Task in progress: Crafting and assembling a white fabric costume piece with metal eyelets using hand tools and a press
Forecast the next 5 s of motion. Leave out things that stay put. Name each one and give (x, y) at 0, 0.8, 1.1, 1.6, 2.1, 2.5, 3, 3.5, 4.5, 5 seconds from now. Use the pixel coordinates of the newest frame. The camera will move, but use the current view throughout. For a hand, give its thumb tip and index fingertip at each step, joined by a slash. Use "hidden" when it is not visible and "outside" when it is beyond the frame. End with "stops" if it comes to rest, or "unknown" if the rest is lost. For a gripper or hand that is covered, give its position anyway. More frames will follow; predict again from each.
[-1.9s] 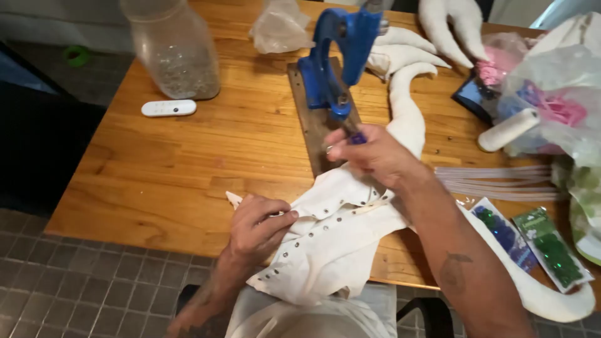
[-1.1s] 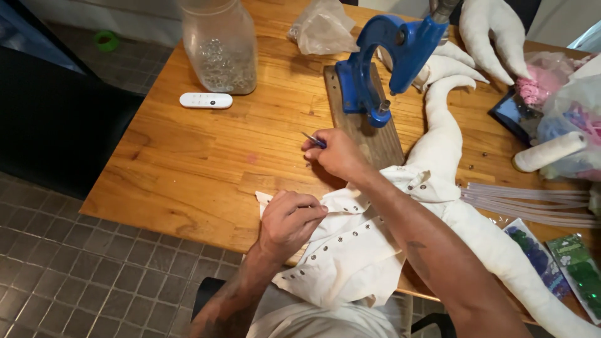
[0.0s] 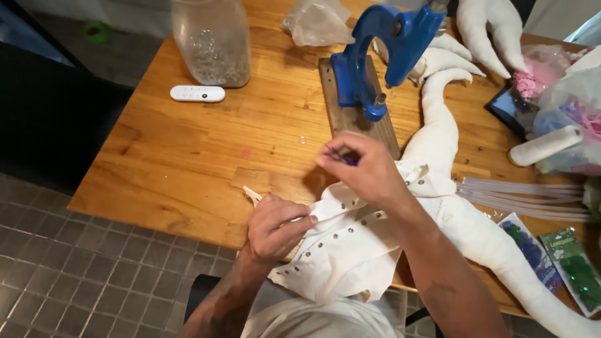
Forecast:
white fabric costume piece with eyelets and horns: (362, 235) (347, 243) (349, 237) (367, 247) (364, 251) (365, 251) (364, 253) (361, 253) (358, 246) (359, 245)
blue-purple thread snips: (346, 157) (238, 162) (280, 155) (359, 199) (357, 205) (352, 206) (345, 201) (346, 202) (348, 192) (352, 187)
left hand: (310, 224)/(317, 223) (330, 224)/(325, 219) (327, 216)/(324, 215) (318, 231)/(320, 230) (317, 260)/(324, 239) (324, 252)/(326, 239) (323, 216)/(326, 212) (322, 203)/(322, 203) (317, 196)/(316, 189) (330, 185)/(330, 183)
right hand: (318, 166)/(319, 158) (240, 169)/(243, 166) (273, 165)/(275, 161) (335, 217)/(334, 211) (333, 224)/(334, 221) (329, 224)/(331, 223) (324, 210)/(323, 204) (328, 206)/(322, 198) (333, 196)/(328, 194) (335, 190)/(332, 186)

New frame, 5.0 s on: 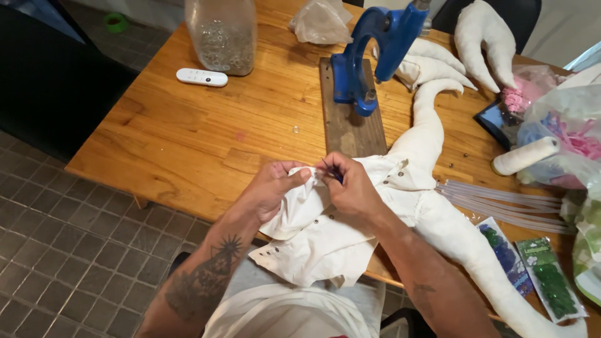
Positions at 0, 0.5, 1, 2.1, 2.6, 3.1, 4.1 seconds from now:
white fabric costume piece with eyelets and horns: (336, 230) (346, 223) (364, 197) (366, 185) (366, 187) stops
blue-purple thread snips: (334, 174) (367, 145) (406, 91) (401, 103) (404, 101) (400, 89) (392, 106)
left hand: (314, 170)/(316, 170) (345, 138)/(347, 142) (369, 94)/(366, 91) (371, 99)/(371, 87) stops
right hand: (318, 175)/(316, 171) (348, 147)/(350, 150) (382, 88)/(386, 96) (378, 100)/(382, 93) (377, 98)/(384, 89) (378, 93)/(381, 99) (381, 102)/(383, 93)

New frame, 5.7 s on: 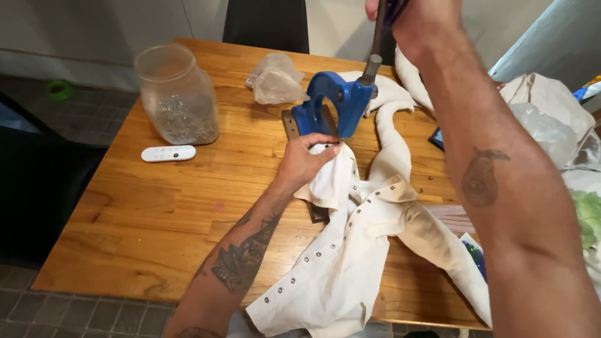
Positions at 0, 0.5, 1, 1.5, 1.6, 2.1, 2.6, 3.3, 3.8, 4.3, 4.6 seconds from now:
white fabric costume piece with eyelets and horns: (349, 225) (350, 226) (351, 227) (351, 228) (351, 227) (352, 226) (348, 225) (344, 255) (346, 265) (329, 253) (316, 263)
blue-purple thread snips: hidden hidden hidden (512, 89) (506, 114) (505, 131) (399, 38) (385, 156) (376, 227) (334, 280) (329, 277)
metal lever of the blue eyelet press: hidden hidden hidden (427, 83) (425, 95) (424, 99) (370, 28) (356, 48) hidden hidden hidden
left hand: (339, 150)/(337, 138) (339, 150)/(335, 139) (336, 149)/(334, 141) (327, 143)/(328, 135) (327, 141)/(328, 135) (330, 144)/(331, 140) (327, 148)/(328, 147) (294, 208)/(297, 197) (289, 260)/(292, 231) (280, 258)/(279, 226) (269, 262)/(267, 234)

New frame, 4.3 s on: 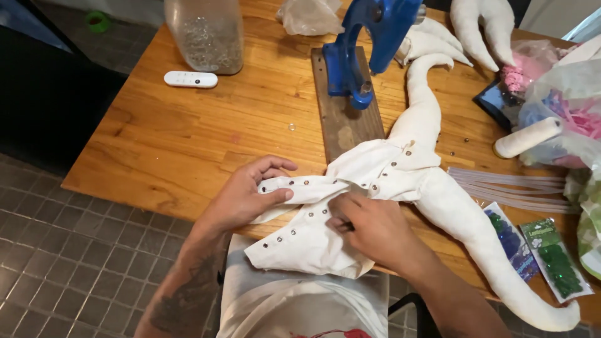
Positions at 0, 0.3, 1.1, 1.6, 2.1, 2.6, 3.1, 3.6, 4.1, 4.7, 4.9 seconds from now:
white fabric costume piece with eyelets and horns: (343, 197) (327, 205) (318, 220) (335, 211) (341, 210) (340, 210) (344, 211) stops
blue-purple thread snips: (344, 225) (339, 223) (322, 194) (357, 194) (370, 183) (374, 193) (371, 192) (375, 192) (376, 192) (380, 191) (374, 194)
left hand: (291, 194)/(294, 163) (279, 196)/(281, 168) (288, 214)/(288, 198) (283, 206)/(280, 202) (281, 203)/(280, 198) (290, 198)/(287, 198) (294, 201)/(288, 199) (291, 203)/(288, 202) (290, 204)/(287, 205) (287, 203)/(282, 202) (284, 202)/(280, 200)
right hand: (345, 226)/(337, 204) (336, 229)/(334, 213) (304, 202)/(306, 192) (342, 201)/(341, 193) (346, 192)/(346, 186) (350, 197)/(353, 195) (353, 196)/(357, 196) (352, 194)/(353, 191) (350, 194)/(354, 190) (359, 197)/(350, 169) (364, 200)/(347, 170)

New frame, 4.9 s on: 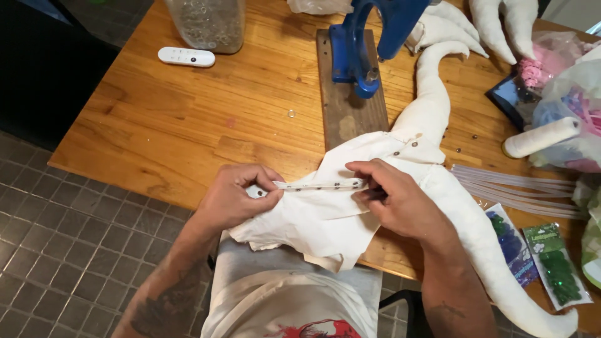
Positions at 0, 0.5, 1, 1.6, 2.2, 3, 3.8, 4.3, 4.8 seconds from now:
white fabric costume piece with eyelets and horns: (346, 205) (342, 205) (342, 203) (338, 206) (328, 228) (320, 219) (311, 227) (310, 226) (310, 234)
blue-purple thread snips: (375, 191) (374, 192) (373, 191) (371, 191) (328, 209) (331, 199) (334, 213) (335, 216) (326, 220)
left hand: (280, 194)/(275, 191) (282, 197)/(277, 194) (282, 197)/(277, 198) (283, 198)/(281, 198) (289, 202)/(284, 199) (262, 228)/(254, 212) (255, 223)/(247, 215) (255, 223)/(242, 216) (290, 234)/(287, 202)
right hand: (363, 196)/(348, 164) (350, 191)/(343, 176) (349, 188)/(345, 181) (347, 187)/(343, 176) (305, 204)/(300, 186) (305, 197)/(314, 199) (304, 216)/(307, 214) (308, 216)/(315, 214) (295, 217)/(304, 217)

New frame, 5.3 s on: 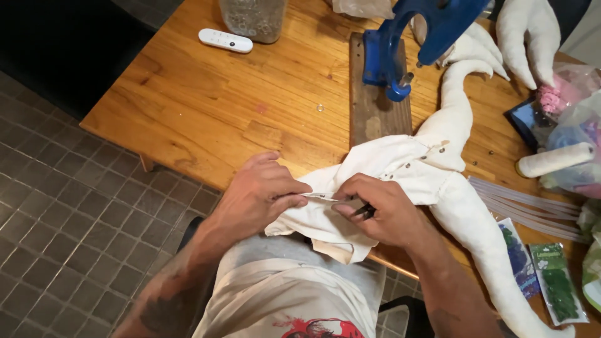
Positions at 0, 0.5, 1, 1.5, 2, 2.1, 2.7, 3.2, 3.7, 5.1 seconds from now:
white fabric costume piece with eyelets and horns: (333, 211) (341, 207) (341, 204) (344, 202) (349, 205) (349, 205) (346, 214) (349, 210) (353, 191) (347, 185)
blue-purple thread snips: (363, 210) (375, 210) (374, 208) (378, 208) (376, 207) (373, 207) (359, 207) (366, 204) (372, 199) (355, 212)
left hand: (306, 200)/(306, 193) (295, 200)/(299, 194) (287, 199)/(290, 195) (287, 198)/(291, 192) (288, 196)/(293, 188) (289, 196)/(293, 190) (308, 204)/(309, 192) (338, 190)/(336, 191) (337, 179)/(333, 184) (336, 186)/(334, 190)
right hand: (336, 206)/(339, 201) (348, 201)/(349, 195) (351, 196)/(351, 190) (353, 192)/(350, 189) (359, 192)/(353, 176) (356, 195)/(350, 187) (340, 194)/(341, 191) (349, 190)/(351, 186) (359, 214)/(359, 193) (344, 209)/(349, 197)

